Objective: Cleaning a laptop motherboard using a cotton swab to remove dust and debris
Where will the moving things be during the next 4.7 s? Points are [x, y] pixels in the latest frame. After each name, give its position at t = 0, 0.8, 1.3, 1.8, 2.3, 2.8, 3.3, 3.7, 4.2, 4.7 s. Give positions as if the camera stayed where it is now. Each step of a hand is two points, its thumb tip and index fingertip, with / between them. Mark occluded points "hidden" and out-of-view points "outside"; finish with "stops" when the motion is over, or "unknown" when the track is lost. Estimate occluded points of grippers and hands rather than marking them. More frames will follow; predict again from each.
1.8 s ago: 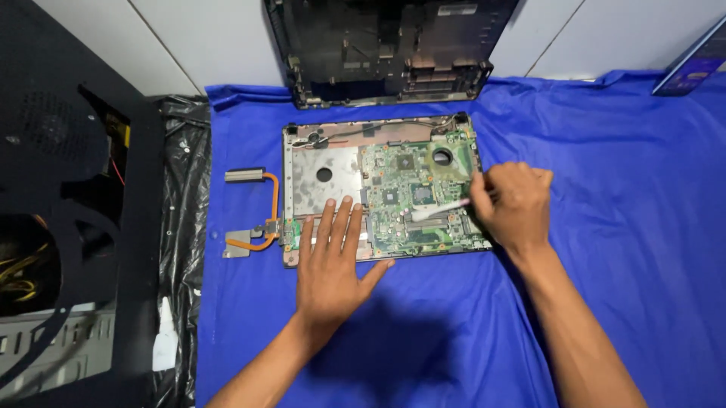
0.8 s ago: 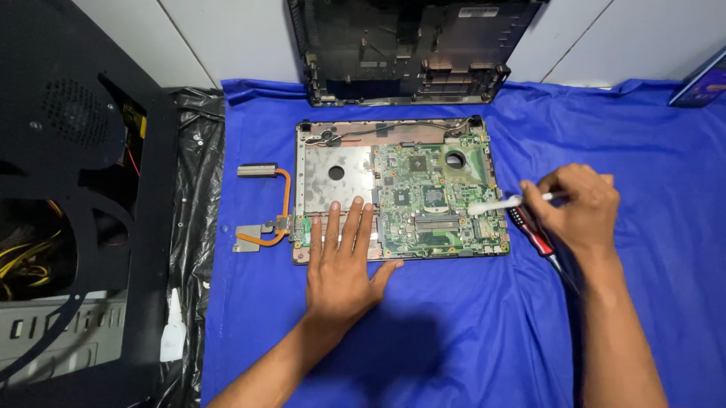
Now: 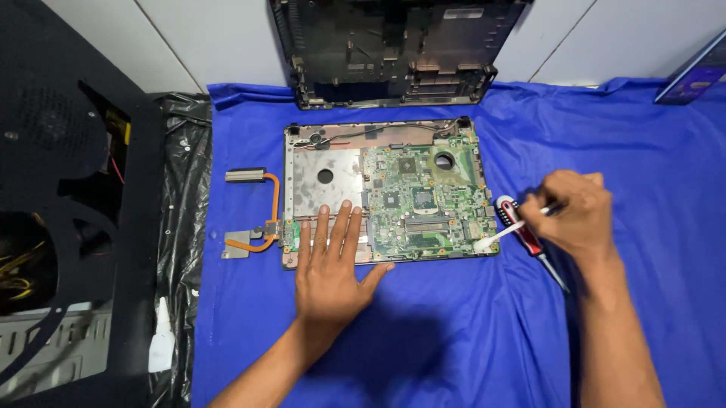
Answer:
white toothbrush-like cleaning swab: [516, 227] [499, 221] [501, 199] [529, 211] [532, 204] [507, 197] [492, 194] [480, 198] [471, 200] [462, 178]
right hand: [534, 198]/[547, 210] [524, 181]/[543, 204] [522, 172]/[537, 191] [549, 186]/[566, 199] [556, 175]/[571, 194] [528, 170]/[541, 188] [515, 169]/[529, 189] [503, 173]/[508, 174] [483, 184]/[492, 177] [468, 186]/[484, 185]

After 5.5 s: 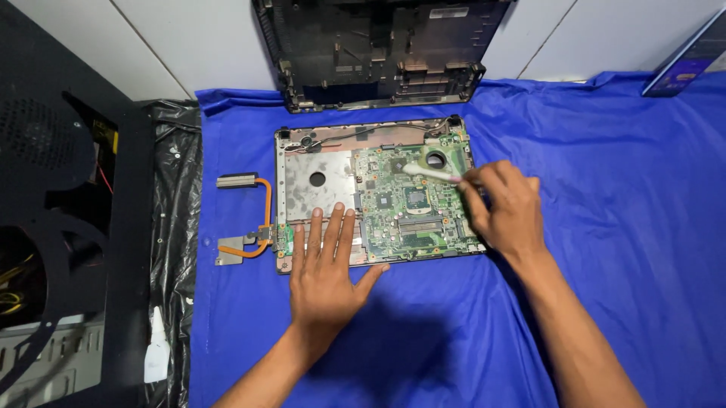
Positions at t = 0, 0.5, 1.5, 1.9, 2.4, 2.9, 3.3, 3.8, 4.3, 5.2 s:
white toothbrush-like cleaning swab: [448, 176] [443, 164] [399, 165] [398, 164] [419, 163] [422, 166] [419, 205] [423, 210] [412, 211] [431, 232]
right hand: [457, 188]/[463, 186] [465, 190]/[445, 174] [407, 209]/[400, 178] [401, 206]/[400, 175] [448, 181]/[423, 165] [447, 177]/[429, 173] [449, 202]/[432, 199] [441, 212]/[436, 207] [423, 210]/[433, 212] [449, 202]/[464, 217]

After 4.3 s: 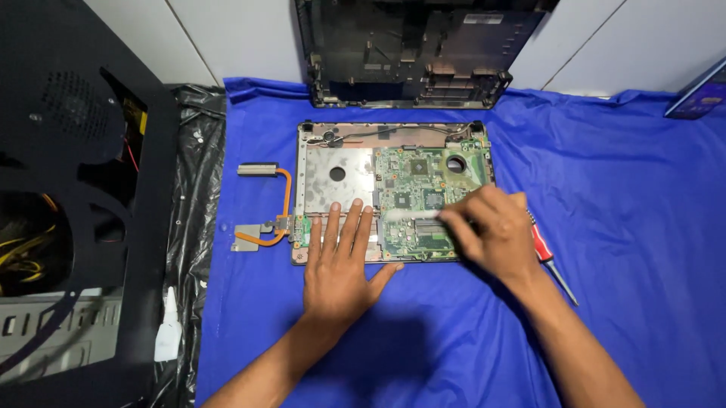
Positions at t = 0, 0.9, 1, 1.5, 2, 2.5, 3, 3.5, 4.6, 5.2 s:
white toothbrush-like cleaning swab: [431, 213] [446, 236] [450, 224] [449, 217] [444, 215] [438, 220] [432, 229] [438, 229] [445, 216] [444, 215]
right hand: [442, 213]/[451, 216] [467, 207]/[482, 224] [473, 204]/[485, 220] [470, 195]/[483, 212] [468, 193]/[481, 209] [468, 196]/[477, 214] [463, 204]/[474, 219] [463, 203]/[476, 220] [472, 200]/[484, 214] [473, 199]/[484, 213]

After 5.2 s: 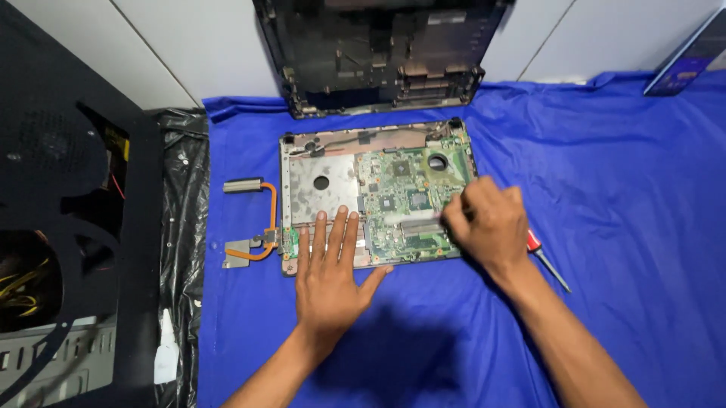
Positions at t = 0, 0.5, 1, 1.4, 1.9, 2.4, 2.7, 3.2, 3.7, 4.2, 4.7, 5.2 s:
white toothbrush-like cleaning swab: [430, 214] [437, 207] [440, 203] [429, 217] [437, 210] [436, 209] [449, 204] [431, 221] [461, 210] [439, 188] [422, 195] [412, 188]
right hand: [457, 196]/[469, 209] [461, 191]/[472, 205] [465, 188]/[477, 203] [456, 197]/[469, 213] [465, 191]/[479, 207] [463, 190]/[477, 206] [475, 186]/[487, 203] [462, 197]/[475, 214] [489, 191]/[499, 202] [445, 191]/[454, 184] [444, 201]/[443, 196] [445, 204]/[432, 192]

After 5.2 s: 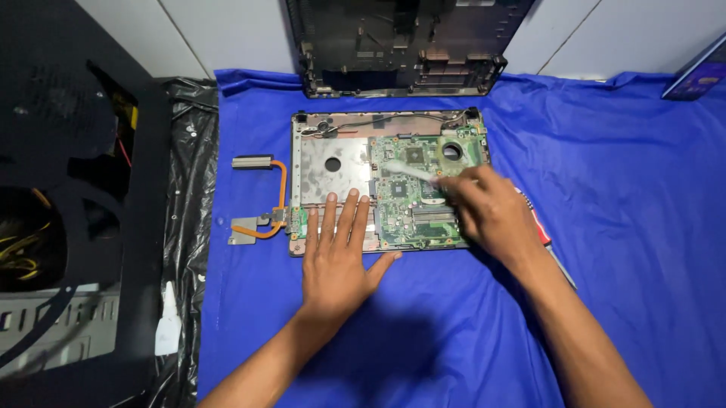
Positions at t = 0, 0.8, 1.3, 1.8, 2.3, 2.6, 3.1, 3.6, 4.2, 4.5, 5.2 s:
white toothbrush-like cleaning swab: [424, 175] [399, 171] [423, 161] [449, 162] [451, 181] [451, 176] [457, 165] [454, 167] [457, 165] [448, 185] [454, 194]
right hand: [457, 192]/[444, 179] [409, 206]/[404, 185] [457, 178]/[432, 165] [483, 184]/[459, 167] [480, 192]/[463, 181] [478, 191]/[461, 181] [482, 187]/[465, 173] [482, 188]/[463, 171] [481, 185]/[465, 172] [463, 185]/[461, 182] [468, 192]/[469, 194]

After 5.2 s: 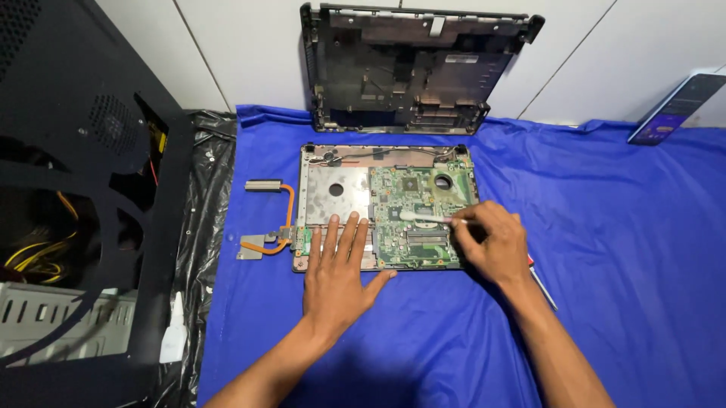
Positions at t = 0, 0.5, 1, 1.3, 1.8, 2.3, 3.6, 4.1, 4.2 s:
white toothbrush-like cleaning swab: [444, 220] [445, 199] [448, 202] [444, 192] [492, 213] [498, 222] [513, 227] [484, 258] [457, 288]
red and white screwdriver: [530, 262] [530, 262] [530, 262] [530, 262] [530, 262] [530, 262] [530, 262] [504, 238] [474, 253]
right hand: [456, 218]/[457, 220] [455, 209]/[457, 208] [463, 209]/[463, 204] [467, 215]/[451, 194] [503, 215]/[512, 217] [516, 199]/[528, 216] [526, 202]/[541, 221] [493, 246]/[493, 223] [465, 252]/[464, 231]

